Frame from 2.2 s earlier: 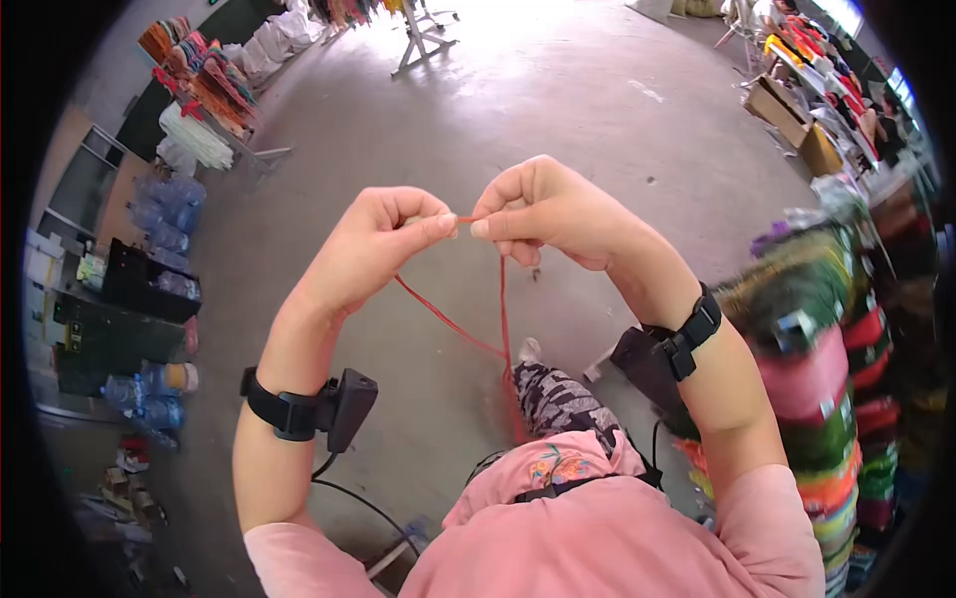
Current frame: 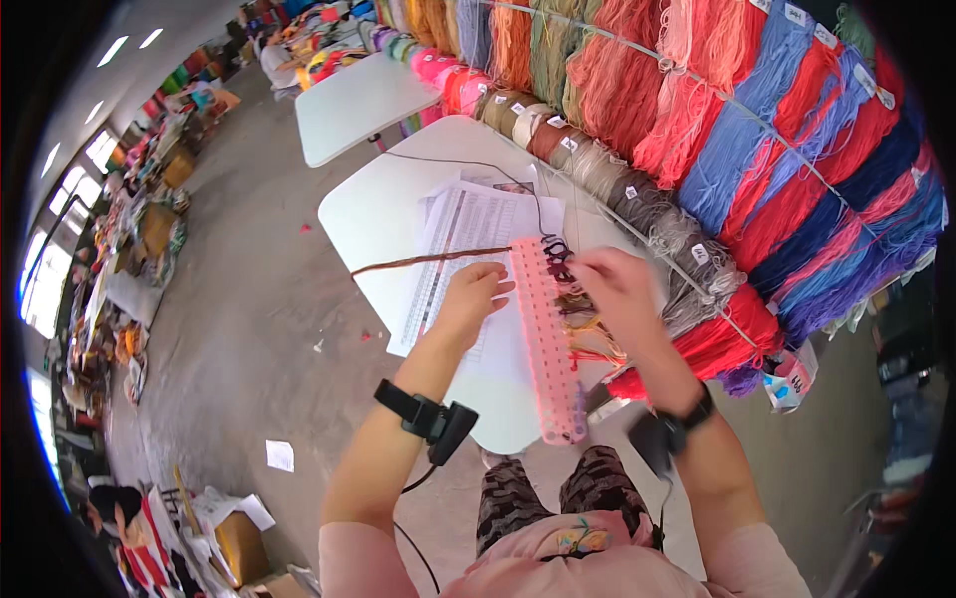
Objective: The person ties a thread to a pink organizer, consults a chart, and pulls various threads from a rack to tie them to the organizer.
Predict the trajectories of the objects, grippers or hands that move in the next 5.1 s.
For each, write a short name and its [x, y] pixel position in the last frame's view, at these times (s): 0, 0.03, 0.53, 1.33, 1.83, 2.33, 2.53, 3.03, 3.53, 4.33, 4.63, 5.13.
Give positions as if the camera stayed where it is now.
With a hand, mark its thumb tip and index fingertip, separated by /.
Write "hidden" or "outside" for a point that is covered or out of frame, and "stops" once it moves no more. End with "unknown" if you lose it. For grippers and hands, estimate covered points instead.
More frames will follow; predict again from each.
pink thread organizer: [548, 341] [548, 341] [542, 347] [547, 348] [542, 350] [544, 354] [540, 357] [532, 351] [537, 352] [567, 369] [706, 514] [741, 533]
printed color chart sheets: [471, 269] [471, 269] [471, 269] [471, 269] [471, 269] [471, 269] [471, 269] [471, 269] [471, 269] [450, 319] [559, 406] [802, 456]
rust-red thread: [575, 269] [554, 256] [506, 254] [506, 256] [493, 263] [491, 262] [490, 265] [505, 261] [371, 310] [450, 319] [545, 426] hidden
left hand: [491, 282]/[497, 277] [495, 275]/[501, 270] [502, 261]/[511, 265] [492, 262]/[497, 265] [477, 265]/[483, 276] [477, 261]/[482, 270] [480, 262]/[483, 269] [507, 267]/[515, 267] [227, 310]/[227, 316] [408, 382]/[414, 378] [456, 448]/[465, 438] [733, 525]/[736, 520]
right hand: [598, 293]/[598, 280] [567, 271]/[567, 261] [513, 278]/[515, 252] [514, 278]/[519, 254] [511, 283]/[512, 259] [512, 285]/[512, 257] [512, 286]/[512, 260] [521, 271]/[518, 258] [504, 291]/[504, 270] [581, 409]/[599, 384] [700, 541]/[708, 518] [742, 545]/[747, 530]

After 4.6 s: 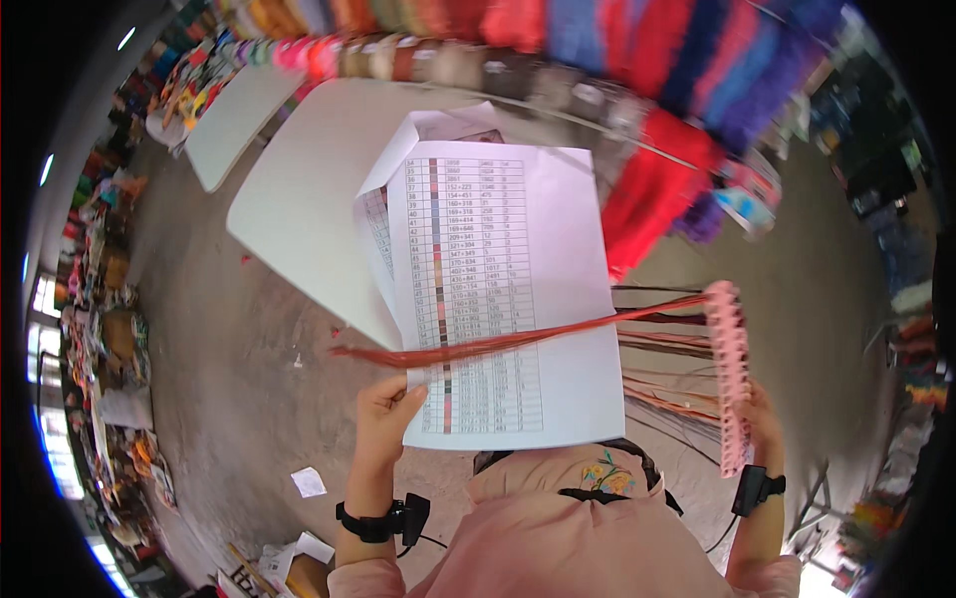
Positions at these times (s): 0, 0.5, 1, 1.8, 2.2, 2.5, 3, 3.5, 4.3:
pink thread organizer: [729, 377] [776, 388] [797, 244] [734, 60] outside outside outside outside outside
printed color chart sheets: [505, 296] [765, 272] [843, 268] [722, 64] [635, 13] outside outside outside outside
rust-red thread: [523, 338] hidden hidden hidden hidden hidden outside hidden hidden
left hand: [424, 389]/[431, 375] [763, 378]/[764, 372] [838, 306]/[839, 306] [734, 87]/[727, 84] [653, 30]/[647, 31] outside outside outside outside
right hand: [734, 407]/[733, 379] [778, 402]/[778, 384] [807, 283]/[798, 277] [739, 45]/[729, 48] outside outside outside outside outside

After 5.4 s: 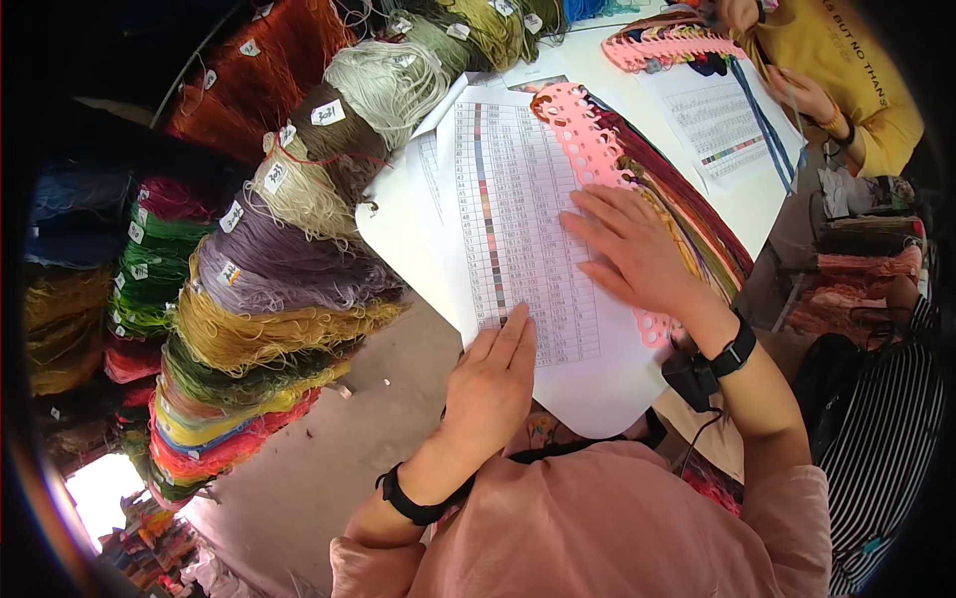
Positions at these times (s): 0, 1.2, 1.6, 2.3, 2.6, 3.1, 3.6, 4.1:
gray-blue thread: hidden hidden hidden hidden outside outside outside [404, 0]
left hand: [522, 363]/[526, 326] [519, 354]/[526, 316] [517, 341]/[518, 318] outside [425, 18]/[422, 7] outside outside outside
right hand: [592, 264]/[576, 223] [591, 266]/[578, 225] [580, 272]/[568, 232] [585, 268]/[570, 245] [589, 269]/[577, 246] stops

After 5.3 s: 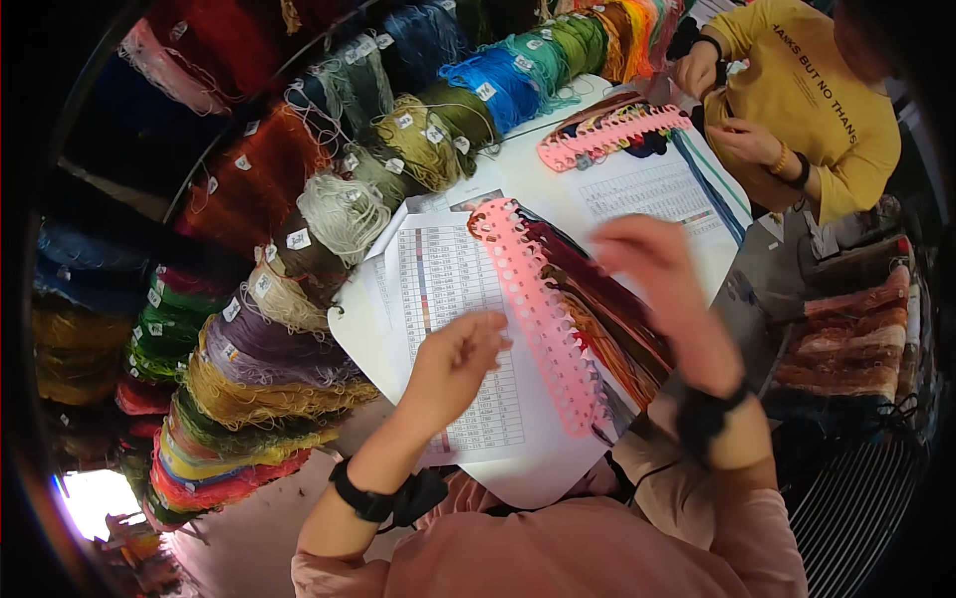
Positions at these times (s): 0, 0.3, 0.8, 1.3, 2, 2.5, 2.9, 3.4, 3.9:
gray-blue thread: [553, 277] [627, 261] [644, 271] [643, 274] [511, 253] [494, 272] [495, 265] [504, 265] [406, 281]
left hand: [502, 352]/[505, 327] [500, 263]/[501, 259] [494, 238]/[506, 238] [493, 232]/[505, 233] [483, 243]/[500, 233] [497, 293]/[497, 282] [487, 253]/[487, 263] [480, 247]/[497, 241] [302, 283]/[305, 303]
right hand: [606, 252]/[594, 236] [534, 238]/[535, 245] [519, 227]/[522, 231] [515, 218]/[522, 221] [531, 246]/[529, 235] [530, 241]/[525, 233] [529, 247]/[528, 241] [530, 254]/[529, 243] [506, 274]/[511, 243]

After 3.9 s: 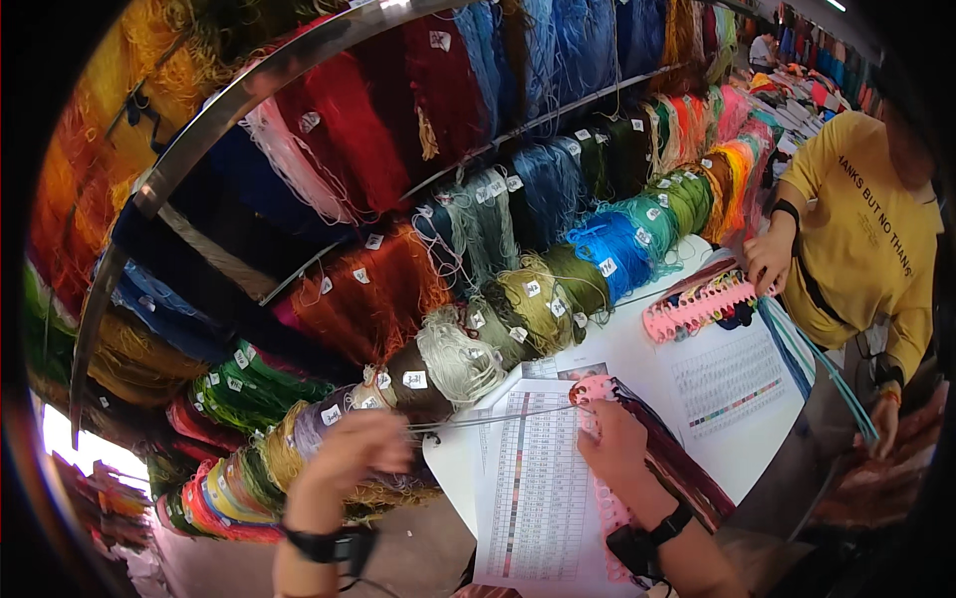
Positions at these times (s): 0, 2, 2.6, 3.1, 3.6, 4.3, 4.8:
pink thread organizer: [606, 478] [625, 500] stops
gray-blue thread: [485, 420] [480, 469] stops
pale gray-green thread: hidden [463, 235] [456, 236] [310, 336] [319, 417] [358, 554] [334, 512]
left hand: [395, 418]/[395, 437] [439, 260]/[439, 248] [451, 215]/[459, 224] [271, 518]/[265, 524] outside [347, 548]/[349, 548] [317, 513]/[333, 510]
right hand: [583, 434]/[592, 408] [467, 222]/[472, 229] [467, 252]/[467, 257] [631, 501]/[631, 466] [523, 511]/[520, 463] [380, 544]/[381, 525] unknown

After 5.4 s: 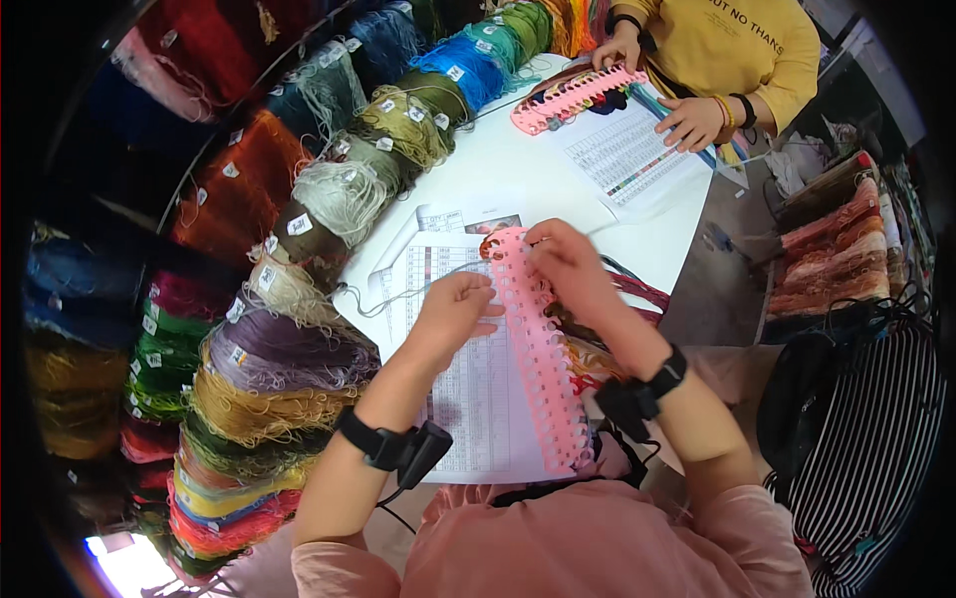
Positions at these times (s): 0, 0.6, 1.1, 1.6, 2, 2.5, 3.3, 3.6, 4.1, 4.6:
pink thread organizer: [541, 351] [541, 348] [547, 347] [545, 345] [545, 346] [543, 354] [551, 355] [547, 356] [561, 326] [556, 279]
pale gray-green thread: [597, 232] [616, 238] [621, 244] [503, 281] [393, 309] [344, 294] stops
left hand: [491, 288]/[498, 293] [489, 274]/[499, 265] [495, 265]/[506, 270] [456, 262]/[472, 260] [304, 310]/[308, 323] [442, 505]/[426, 465] [566, 569]/[584, 560] [450, 473]/[456, 445] [463, 451]/[468, 426] [480, 403]/[479, 376]
right hand: [538, 252]/[533, 242] [515, 259]/[509, 245] [515, 257]/[510, 244] [529, 272]/[526, 259] [507, 297]/[502, 265] [500, 298]/[491, 271] [508, 288]/[503, 267] [503, 292]/[497, 268] [512, 270]/[502, 249] [504, 229]/[493, 210]

